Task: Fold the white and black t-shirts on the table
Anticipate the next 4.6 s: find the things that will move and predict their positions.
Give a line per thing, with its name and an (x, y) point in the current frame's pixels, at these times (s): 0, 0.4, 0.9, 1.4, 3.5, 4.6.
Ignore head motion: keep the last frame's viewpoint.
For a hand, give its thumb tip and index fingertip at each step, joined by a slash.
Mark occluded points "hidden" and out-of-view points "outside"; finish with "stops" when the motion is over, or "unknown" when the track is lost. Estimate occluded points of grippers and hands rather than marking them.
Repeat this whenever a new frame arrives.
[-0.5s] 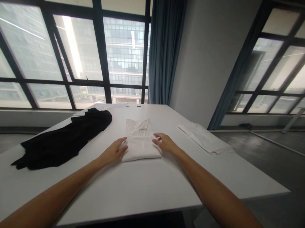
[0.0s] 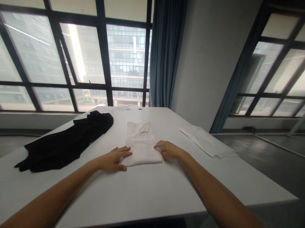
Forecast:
white t-shirt: (142, 146) (141, 144) (136, 154) (133, 156) hidden (212, 139)
black t-shirt with pink lettering: (68, 143) (68, 143) (68, 143) (68, 143) (68, 143) (119, 154)
left hand: (128, 168)/(133, 153) (129, 153)/(130, 155) (121, 135)/(122, 139) (135, 159)/(134, 148) (113, 143)/(112, 138) (133, 148)/(139, 140)
right hand: (162, 152)/(153, 149) (158, 151)/(153, 152) (151, 138)/(149, 136) (138, 158)/(137, 148) unknown

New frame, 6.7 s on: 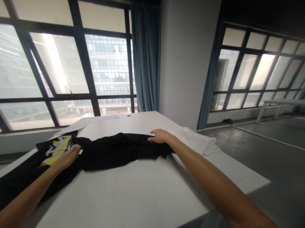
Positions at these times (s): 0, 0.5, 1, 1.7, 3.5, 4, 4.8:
black t-shirt with pink lettering: (122, 151) (122, 154) (115, 177) (113, 158) (126, 160) (127, 164) (124, 166)
left hand: (81, 144)/(82, 146) (89, 161)/(87, 154) (92, 161)/(93, 154) (72, 123)/(69, 124) unknown
right hand: (147, 140)/(150, 132) (161, 139)/(160, 142) (156, 139)/(159, 133) (162, 126)/(159, 121) (163, 151)/(160, 151) (164, 151)/(162, 143) (155, 139)/(161, 141)

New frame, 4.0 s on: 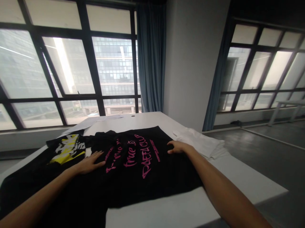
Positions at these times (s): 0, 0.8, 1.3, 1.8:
black t-shirt with pink lettering: (131, 165) (128, 166) (129, 166) (128, 153)
left hand: (105, 163)/(104, 152) (99, 138)/(90, 139) unknown
right hand: (169, 153)/(166, 145) (159, 140)/(165, 142) (152, 131)/(153, 126) unknown

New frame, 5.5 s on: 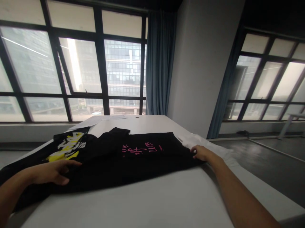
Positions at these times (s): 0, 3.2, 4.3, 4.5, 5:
black t-shirt with pink lettering: (131, 160) (128, 173) (127, 175) (128, 177) (128, 180)
left hand: (70, 172)/(77, 162) (107, 139)/(103, 142) (86, 151)/(91, 140) (91, 180)/(94, 175) (71, 156)/(72, 159)
right hand: (194, 156)/(190, 151) (165, 143)/(163, 140) (180, 152)/(176, 148) (185, 151)/(180, 149) (188, 149)/(182, 146)

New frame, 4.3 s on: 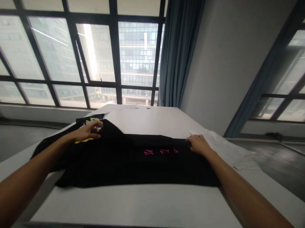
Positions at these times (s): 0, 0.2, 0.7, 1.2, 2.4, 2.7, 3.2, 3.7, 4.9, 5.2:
black t-shirt with pink lettering: (136, 160) (136, 162) (136, 165) (143, 162) (142, 161) (145, 144) (165, 140) (166, 140) (147, 158) (146, 158)
left hand: (101, 134)/(105, 126) (105, 159)/(108, 155) (88, 137)/(90, 140) (111, 145)/(110, 145) (106, 138)/(105, 136) (116, 112)/(116, 111) (148, 132)/(143, 127) (161, 148)/(161, 140) (125, 181)/(127, 168) (118, 200)/(126, 179)
right hand: (191, 146)/(187, 142) (196, 146)/(190, 143) (200, 144)/(194, 141) (202, 144)/(195, 141) (197, 137)/(199, 136) (201, 135)/(202, 133) (198, 144)/(196, 138) (197, 145)/(195, 139) (170, 151)/(170, 149) (168, 157)/(166, 152)

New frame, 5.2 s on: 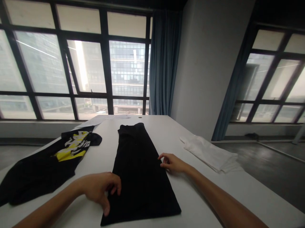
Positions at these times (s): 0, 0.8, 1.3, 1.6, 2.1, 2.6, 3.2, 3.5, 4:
black t-shirt with pink lettering: (138, 170) (138, 170) (136, 172) (135, 165) (136, 155) (135, 156) (137, 150) (137, 154) (138, 164)
left hand: (108, 223)/(117, 196) (127, 218)/(131, 205) (121, 217)/(123, 213) (127, 147)/(128, 142) (126, 133)/(126, 134) (125, 132)/(125, 130) (130, 124)/(127, 121) (130, 140)/(130, 136) (122, 172)/(126, 161)
right hand: (160, 166)/(158, 161) (172, 183)/(160, 182) (171, 172)/(161, 179) (149, 144)/(148, 144) (140, 136)/(143, 133) (139, 134)/(142, 129) (141, 126)/(145, 123) (143, 141)/(145, 136) (149, 159)/(149, 152)

